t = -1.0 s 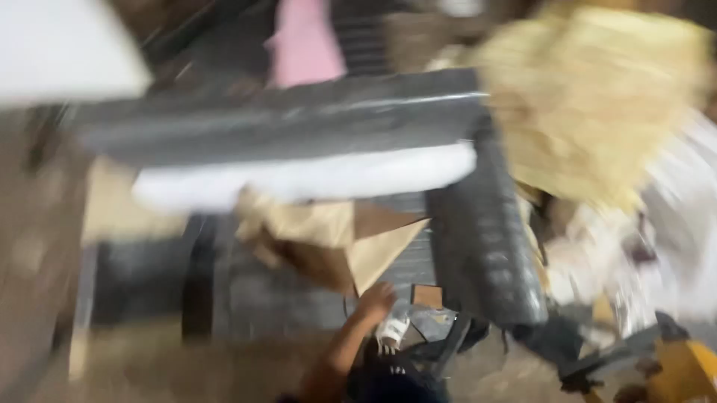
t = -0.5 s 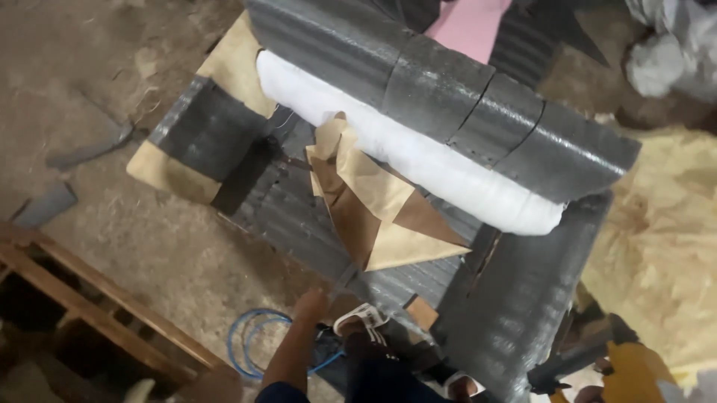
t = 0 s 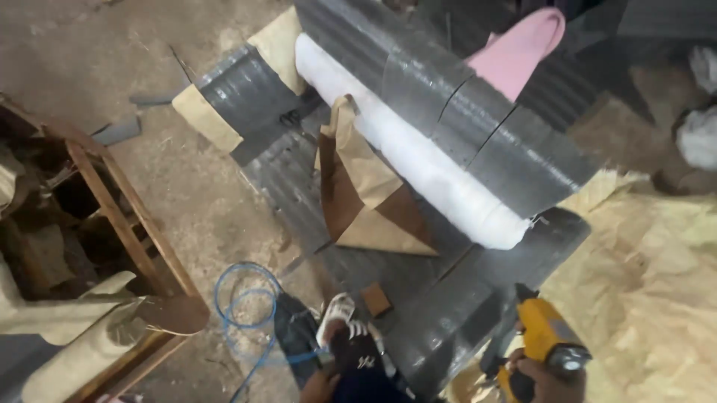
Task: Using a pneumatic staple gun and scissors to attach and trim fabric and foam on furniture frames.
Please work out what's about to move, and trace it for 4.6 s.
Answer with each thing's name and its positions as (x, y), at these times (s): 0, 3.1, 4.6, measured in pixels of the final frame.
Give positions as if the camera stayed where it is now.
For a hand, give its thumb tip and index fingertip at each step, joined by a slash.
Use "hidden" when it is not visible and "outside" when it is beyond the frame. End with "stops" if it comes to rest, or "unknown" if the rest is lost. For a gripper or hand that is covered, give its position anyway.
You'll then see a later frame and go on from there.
yellow pneumatic staple gun: (543, 341) (470, 201) (422, 157)
left hand: (343, 369)/(339, 365) outside/(368, 402) (307, 268)/(311, 278)
right hand: (526, 387)/(532, 346) (469, 220)/(455, 205) (418, 175)/(407, 151)

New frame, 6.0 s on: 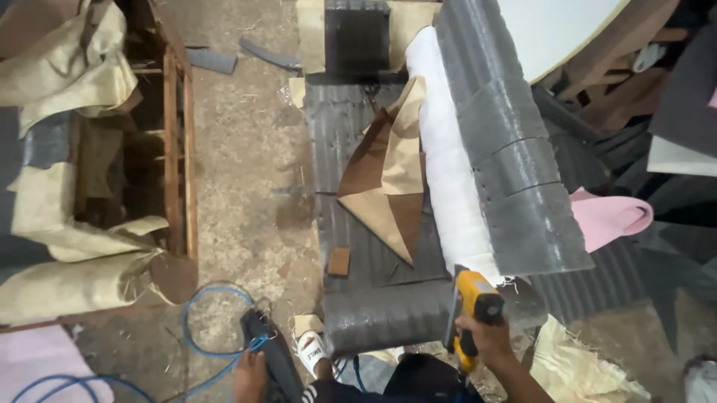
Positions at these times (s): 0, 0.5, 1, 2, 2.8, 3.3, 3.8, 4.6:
yellow pneumatic staple gun: (474, 308) (470, 303) (487, 269) (425, 211) (399, 256) (390, 227) stops
long beige fabric strip with brown backing: (403, 143) (403, 143) (403, 143) (403, 143) (403, 143) (405, 138) (345, 226) (335, 271)
blue air hose: (218, 330) (218, 330) (218, 330) (233, 315) (268, 247) (237, 285) stops
right hand: (460, 321)/(464, 305) (461, 314)/(459, 313) (477, 293)/(468, 271) (428, 201)/(425, 192) (401, 247)/(404, 248) (406, 173)/(427, 159) (386, 287)/(386, 276) (388, 365)/(394, 362)

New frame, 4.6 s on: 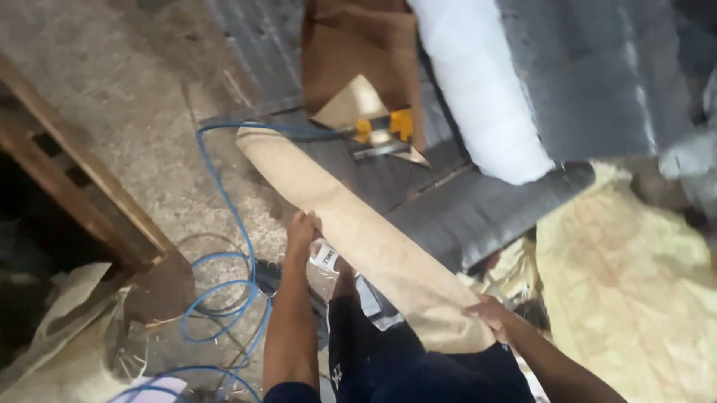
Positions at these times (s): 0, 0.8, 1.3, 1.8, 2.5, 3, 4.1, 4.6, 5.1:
yellow pneumatic staple gun: (384, 130) (384, 130) (384, 130) (384, 130) (384, 130) (384, 130) (384, 130) (403, 133) (398, 151)
long beige fabric strip with brown backing: (364, 241) (413, 272) (411, 290) (417, 325) (433, 322) (416, 332) (378, 259) (377, 246) (398, 258)
left hand: (314, 211)/(316, 219) (411, 265)/(400, 236) (422, 289)/(427, 254) (354, 247)/(349, 245) (380, 288)/(383, 265) (331, 258)/(330, 261) (402, 280)/(398, 248) (382, 289)/(377, 256) unknown
right hand: (460, 313)/(458, 299) (474, 339)/(464, 328) (448, 357)/(451, 348) (463, 371)/(465, 363) (478, 347)/(484, 339) (484, 361)/(491, 356) (469, 279)/(472, 278) (384, 122)/(408, 129) (397, 159)/(408, 157)

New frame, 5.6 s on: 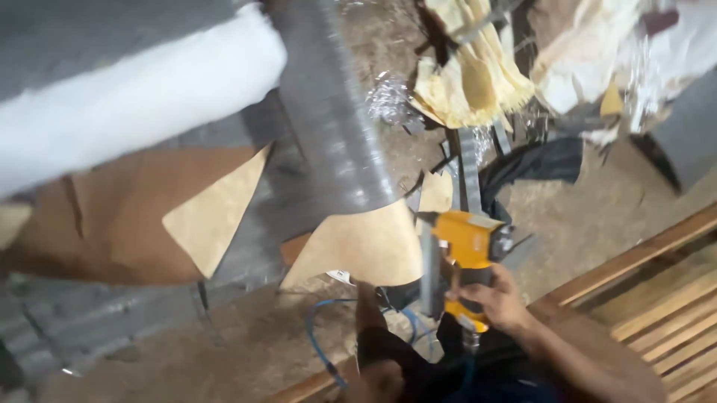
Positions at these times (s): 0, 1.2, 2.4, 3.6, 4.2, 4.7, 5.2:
yellow pneumatic staple gun: (465, 260) (450, 264) (419, 265) (419, 253) (414, 243) (415, 233) (411, 228)
long beige fabric strip with brown backing: (364, 244) (387, 269) (380, 277) (381, 266) (382, 267) (373, 271) (371, 265)
left hand: (382, 367)/(375, 352) (421, 253)/(400, 238) (419, 254)/(395, 241) (420, 236)/(396, 227) (419, 233)/(393, 223) (408, 230)/(382, 218) (408, 228)/(383, 215)
right hand: (459, 293)/(453, 284) (454, 268)/(449, 265) (425, 261)/(415, 267) (420, 245)/(414, 253) (414, 236)/(410, 244) (417, 226)/(410, 232) (409, 220)/(408, 228)

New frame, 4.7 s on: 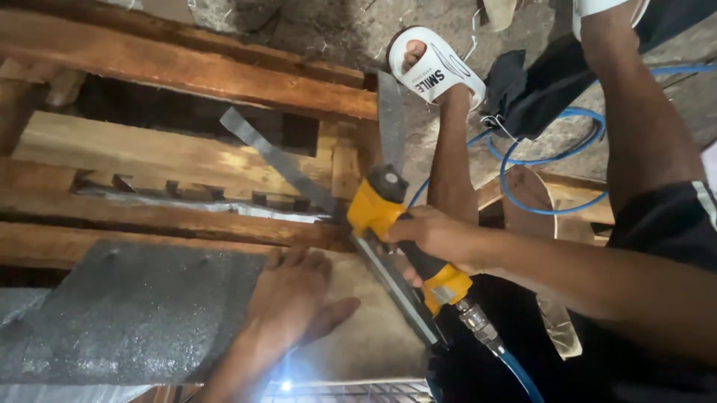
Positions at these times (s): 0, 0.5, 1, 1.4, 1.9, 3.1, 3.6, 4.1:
yellow pneumatic staple gun: (398, 235) (381, 240) (360, 238) (367, 234) (559, 218) (188, 312) (218, 240) (218, 240)
long beige fabric strip with brown backing: (364, 330) (354, 335) (351, 339) (360, 329) (367, 330) (314, 369) (370, 182) (330, 284)
blue air hose: (543, 160) (543, 160) (543, 160) (543, 160) (543, 160) (463, 197) (523, 146) (523, 146)
left hand: (355, 304)/(323, 270) (352, 302)/(321, 263) (333, 295)/(307, 284) (334, 284)/(314, 273) (306, 349)/(271, 333) (353, 339)/(351, 328) (377, 224)/(381, 206) (347, 316)/(342, 301)
right hand: (389, 234)/(386, 241) (368, 233)/(375, 249) (345, 230)/(344, 245) (362, 227)/(367, 240) (565, 263)/(526, 204) (172, 326)/(178, 301) (231, 241)/(231, 234) (303, 279)/(333, 272)

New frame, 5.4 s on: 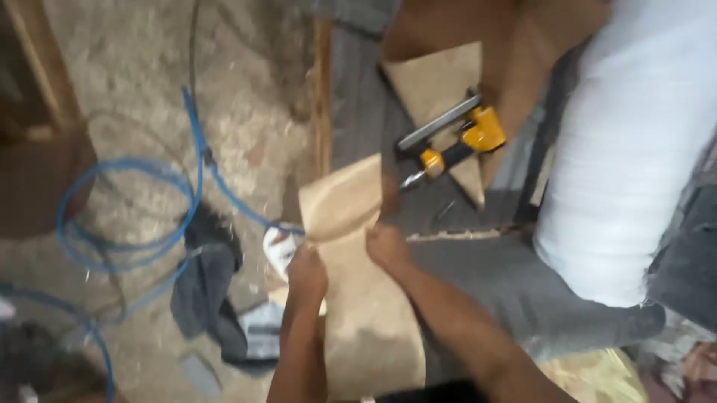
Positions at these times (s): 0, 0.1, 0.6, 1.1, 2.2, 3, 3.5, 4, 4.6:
yellow pneumatic staple gun: (459, 137) (459, 137) (459, 137) (459, 137) (459, 137) (459, 137) (459, 137) (478, 133) (463, 244)
long beige fabric strip with brown backing: (358, 274) (349, 271) (348, 284) (362, 287) (386, 273) (340, 280) (345, 288) (356, 300) (383, 304)
left hand: (314, 253)/(312, 249) (313, 253)/(312, 250) (312, 261)/(311, 263) (327, 269)/(328, 269) (389, 356)/(395, 332) (404, 326)/(396, 294) (375, 265)/(372, 255) (366, 256)/(365, 240) (369, 253)/(369, 242)
right hand: (367, 232)/(372, 236) (365, 228)/(370, 234) (355, 242)/(358, 244) (361, 244)/(365, 245) (373, 231)/(383, 236) (361, 237)/(359, 238) (409, 191)/(409, 201) (472, 134)/(475, 134) (462, 230)/(459, 228)

